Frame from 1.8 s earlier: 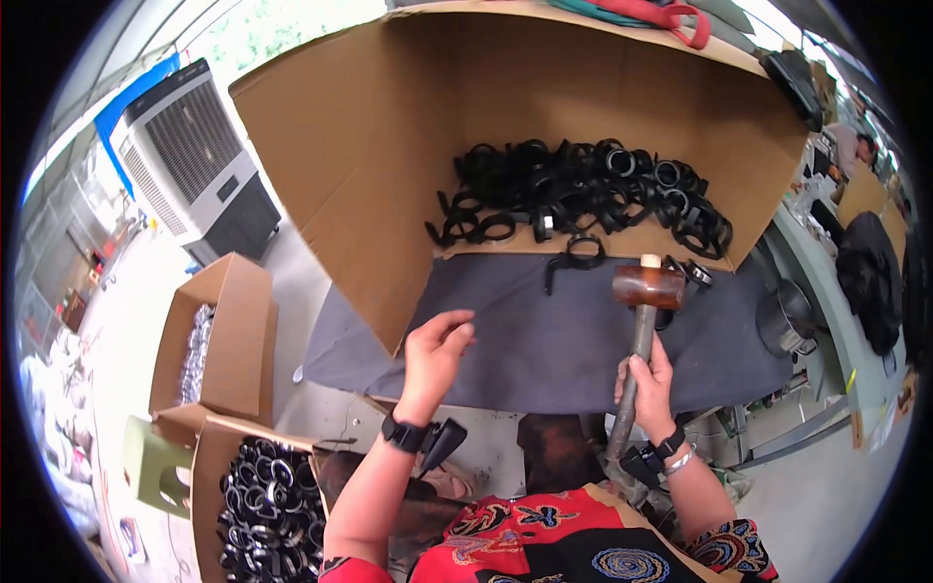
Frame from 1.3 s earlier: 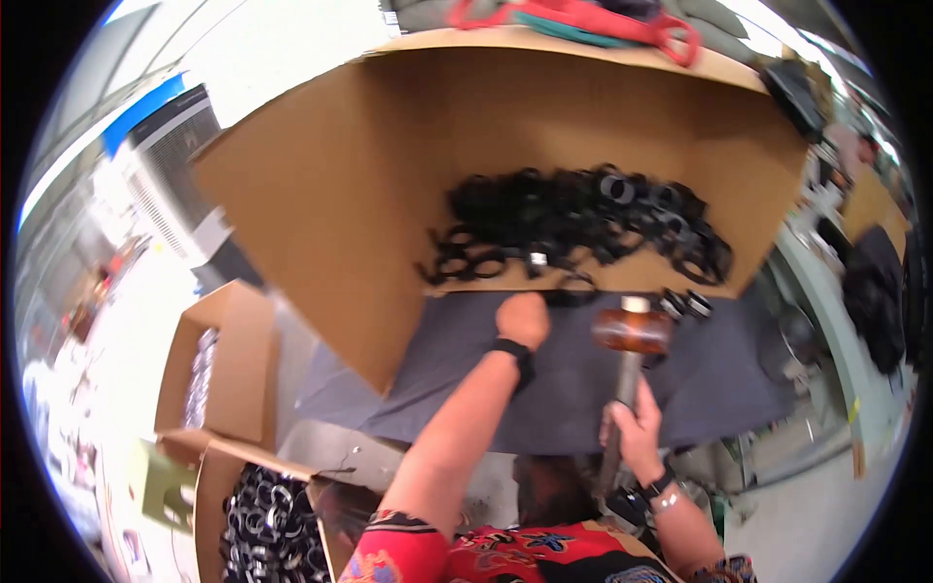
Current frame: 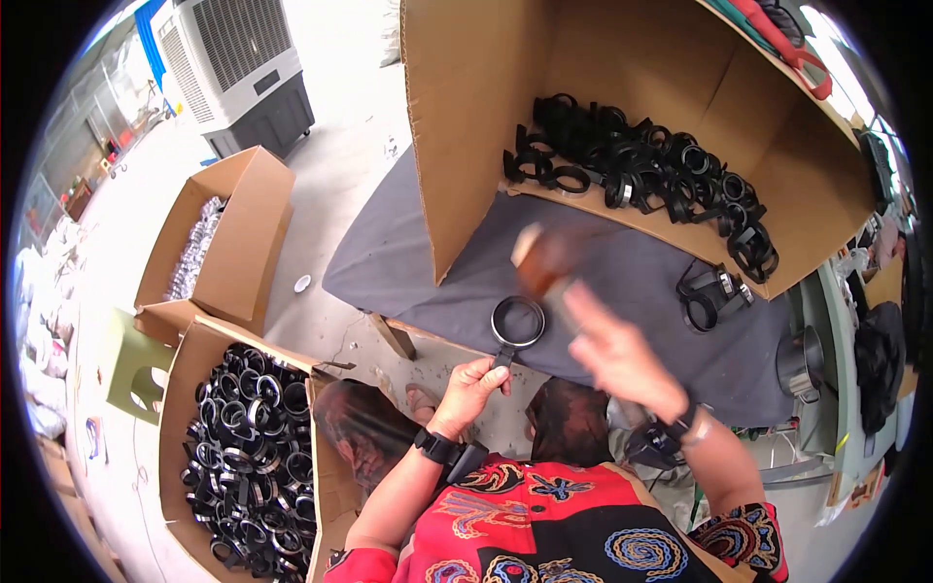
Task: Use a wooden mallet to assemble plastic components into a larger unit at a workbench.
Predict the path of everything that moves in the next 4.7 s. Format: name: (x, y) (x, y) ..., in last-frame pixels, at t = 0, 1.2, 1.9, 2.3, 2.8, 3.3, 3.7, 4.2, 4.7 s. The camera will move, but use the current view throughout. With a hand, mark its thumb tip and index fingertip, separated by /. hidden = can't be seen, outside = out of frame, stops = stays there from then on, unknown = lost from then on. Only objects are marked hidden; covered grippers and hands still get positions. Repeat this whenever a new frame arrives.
wooden mallet with brown head: (545, 264) (552, 366) (567, 292) (546, 265) (662, 254) (668, 276) (668, 274) (674, 272) (618, 257)
black plastic ring with handle and metal band: (569, 179) (569, 179) (569, 179) (569, 179) (569, 179) (569, 179) (568, 181) (576, 194) (523, 320)
left hand: (505, 371)/(509, 382) (504, 367)/(507, 380) (500, 366)/(504, 379) (499, 364)/(504, 379) (243, 403)/(260, 386) (563, 193)/(572, 176) (549, 191)/(547, 186) (568, 214)/(562, 210) (500, 359)/(506, 375)
right hand: (599, 329)/(606, 265) (592, 417)/(581, 375) (596, 358)/(603, 298) (575, 340)/(572, 287) (657, 326)/(671, 287) (652, 349)/(672, 308) (652, 346)/(672, 307) (654, 341)/(677, 301) (640, 338)/(647, 289)

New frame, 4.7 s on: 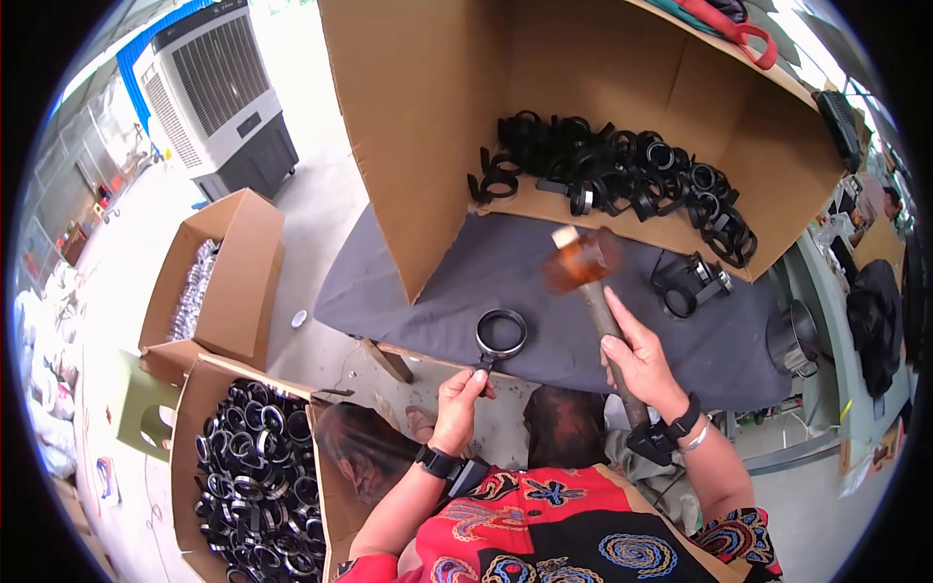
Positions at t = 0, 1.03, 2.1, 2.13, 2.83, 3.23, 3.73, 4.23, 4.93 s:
wooden mallet with brown head: (582, 261) (600, 292) (555, 185) (558, 193) (636, 252) (715, 278) (742, 310) (740, 306) (592, 221)
black plastic ring with handle and metal band: (501, 332) (503, 335) (504, 335) (504, 335) (225, 468) hidden hidden hidden hidden
black plastic ring with handle and metal band: (678, 300) (678, 300) (678, 300) (678, 300) (678, 300) (678, 300) (678, 300) (657, 284) (504, 335)
left hand: (482, 371)/(490, 386) (488, 381)/(496, 396) (490, 381)/(495, 394) (489, 381)/(495, 394) (238, 464)/(243, 450) (364, 368)/(375, 361) (666, 291)/(681, 276) (619, 317)/(617, 315) (493, 379)/(503, 392)
right hand: (611, 336)/(614, 288) (610, 375)/(618, 323) (577, 297)/(578, 242) (587, 291)/(593, 233) (645, 313)/(651, 279) (681, 347)/(687, 330) (703, 358)/(708, 341) (701, 355)/(707, 339) (622, 331)/(631, 268)

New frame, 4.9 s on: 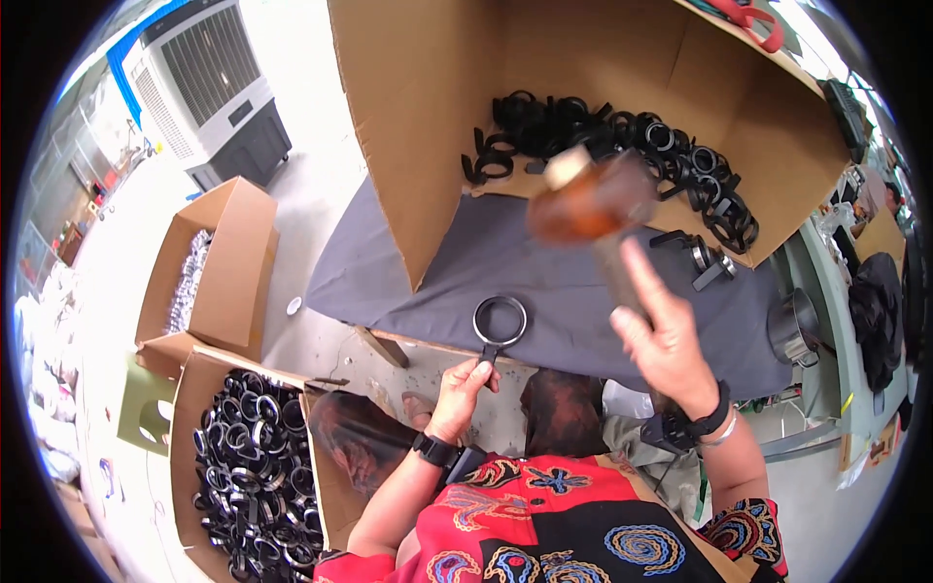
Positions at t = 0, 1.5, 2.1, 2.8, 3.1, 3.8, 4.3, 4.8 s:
wooden mallet with brown head: (590, 201) (516, 203) (535, 271) (667, 234) (684, 255) (673, 260) (671, 253) (606, 222)
black plastic ring with handle and metal band: (500, 319) (505, 322) (504, 325) (249, 400) hidden hidden hidden hidden
black plastic ring with handle and metal band: (494, 165) (494, 165) (494, 165) (494, 165) (494, 165) (488, 167) (534, 260) (509, 323)
left hand: (489, 365)/(499, 378) (488, 364)/(495, 383) (485, 365)/(491, 380) (258, 427)/(272, 416) (399, 354)/(393, 335) (470, 183)/(465, 184) (509, 274)/(509, 280) (496, 368)/(504, 388)
right hand: (622, 317)/(631, 250) (565, 310)/(557, 243) (569, 344)/(559, 290) (655, 311)/(677, 268) (665, 320)/(686, 287) (650, 328)/(675, 292) (651, 322)/(676, 286) (639, 326)/(646, 263)

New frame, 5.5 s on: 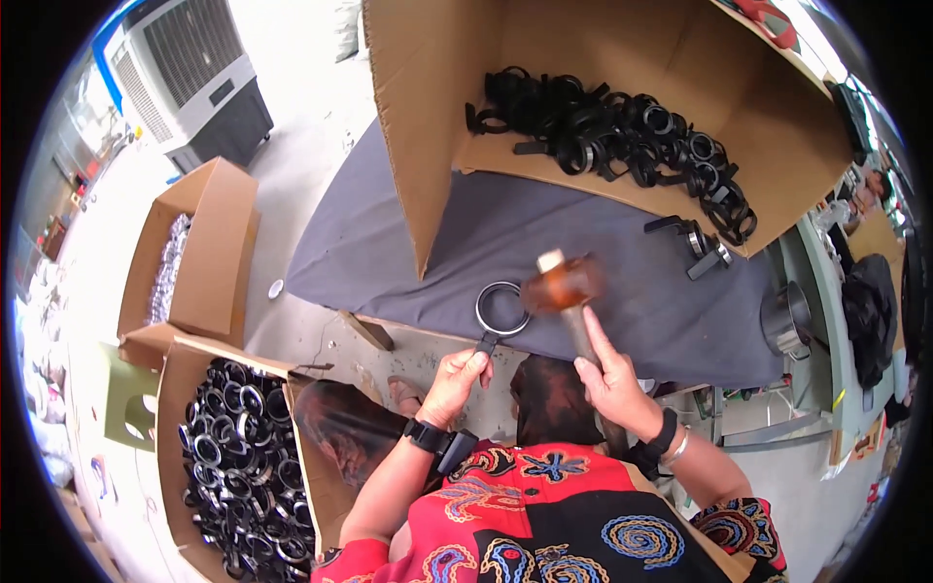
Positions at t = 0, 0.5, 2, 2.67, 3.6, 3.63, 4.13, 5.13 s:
wooden mallet with brown head: (563, 286) (515, 322) (559, 280) (670, 246) (668, 246) (667, 246) (609, 249) (557, 290)
black plastic ring with handle and metal band: (577, 156) (577, 156) (577, 156) (577, 156) (530, 216) (521, 228) (482, 314) (499, 305)
left hand: (486, 355)/(491, 378) (487, 354)/(493, 379) (467, 356)/(479, 375) (433, 285)/(432, 268) (488, 201)/(472, 204) (483, 213)/(465, 217) (464, 358)/(469, 370) (489, 353)/(493, 364)
right hand: (586, 351)/(590, 294) (577, 386)/(555, 350) (590, 354)/(592, 305) (654, 318)/(675, 282) (648, 317)/(673, 279) (647, 317)/(672, 278) (615, 335)/(628, 283) (592, 343)/(599, 282)

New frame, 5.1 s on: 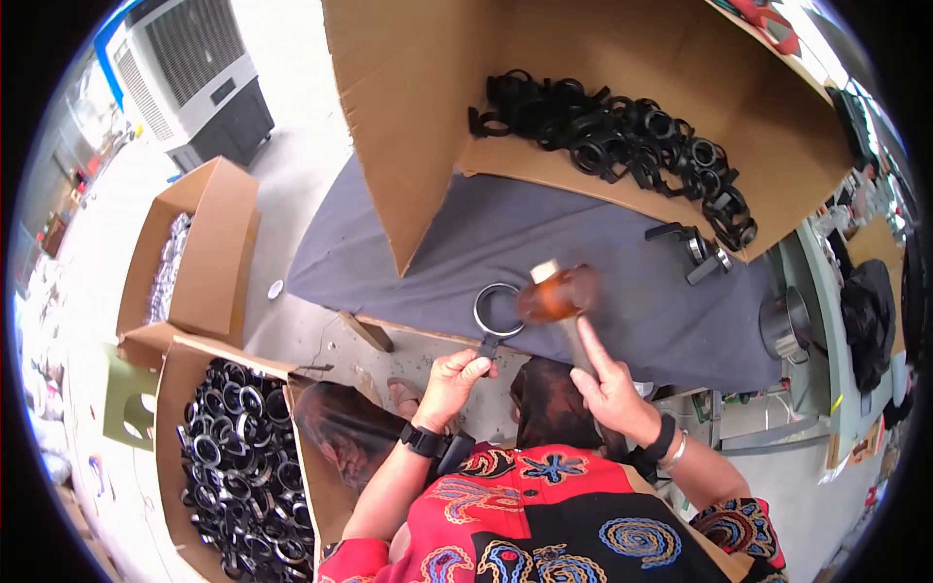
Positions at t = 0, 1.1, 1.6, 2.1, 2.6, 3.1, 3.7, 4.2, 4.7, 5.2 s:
wooden mallet with brown head: (558, 294) (498, 249) (544, 261) (633, 229) (723, 276) (736, 294) (722, 271) (554, 208) (599, 186) (609, 239)
black plastic ring with handle and metal band: (500, 309) (503, 309) (501, 312) (388, 312) hidden hidden hidden hidden hidden hidden
black plastic ring with handle and metal band: (695, 246) (695, 246) (695, 246) (695, 246) (695, 246) (695, 246) (521, 285) (501, 306) (502, 308) (479, 311)
left hand: (490, 357)/(494, 367) (488, 359)/(494, 371) (485, 361)/(489, 373) (394, 363)/(411, 368) (342, 330)/(355, 318) (662, 233)/(654, 214) (493, 301)/(492, 325) (480, 351)/(487, 365) (483, 353)/(488, 369) (464, 356)/(474, 368)
right hand: (593, 348)/(600, 288) (550, 304)/(535, 236) (581, 326)/(579, 271) (644, 314)/(654, 265) (685, 330)/(693, 314) (693, 332)/(704, 321) (689, 323)/(699, 304) (594, 327)/(590, 263) (616, 299)/(625, 236) (615, 326)/(627, 280)

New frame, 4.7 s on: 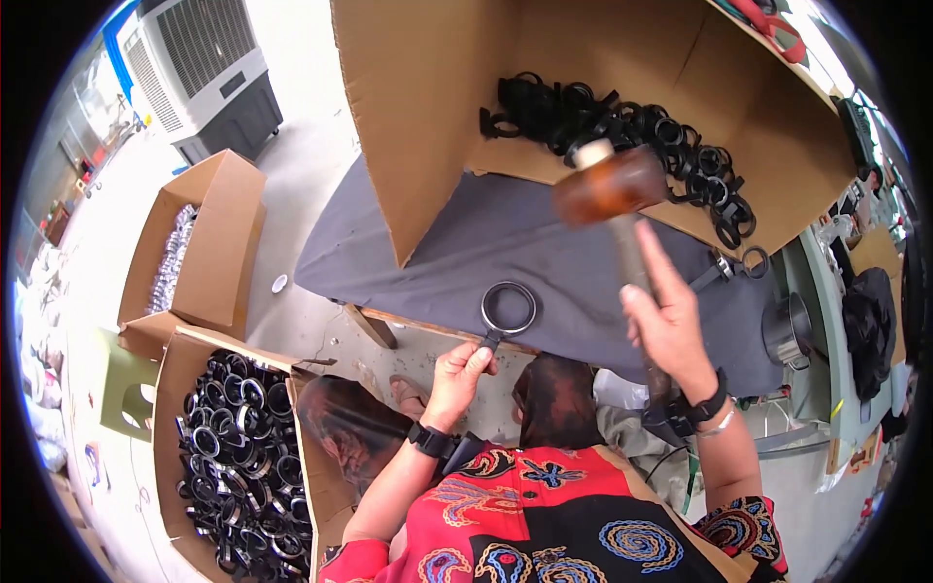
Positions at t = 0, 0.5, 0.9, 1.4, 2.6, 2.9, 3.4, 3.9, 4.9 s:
wooden mallet with brown head: (609, 187) (617, 241) (609, 249) stops
black plastic ring with handle and metal band: (509, 306) (485, 309) (475, 303) (521, 312) (508, 310) stops
left hand: (489, 349)/(493, 367) (471, 353)/(480, 365) (459, 347)/(469, 352) (449, 504)/(483, 495) (436, 576)/(451, 569) (455, 581)/(473, 582) (465, 572)/(472, 570) outside (439, 566)/(451, 557)
right hand: (623, 298)/(634, 236) (620, 326)/(634, 281) (612, 321)/(623, 280) stops

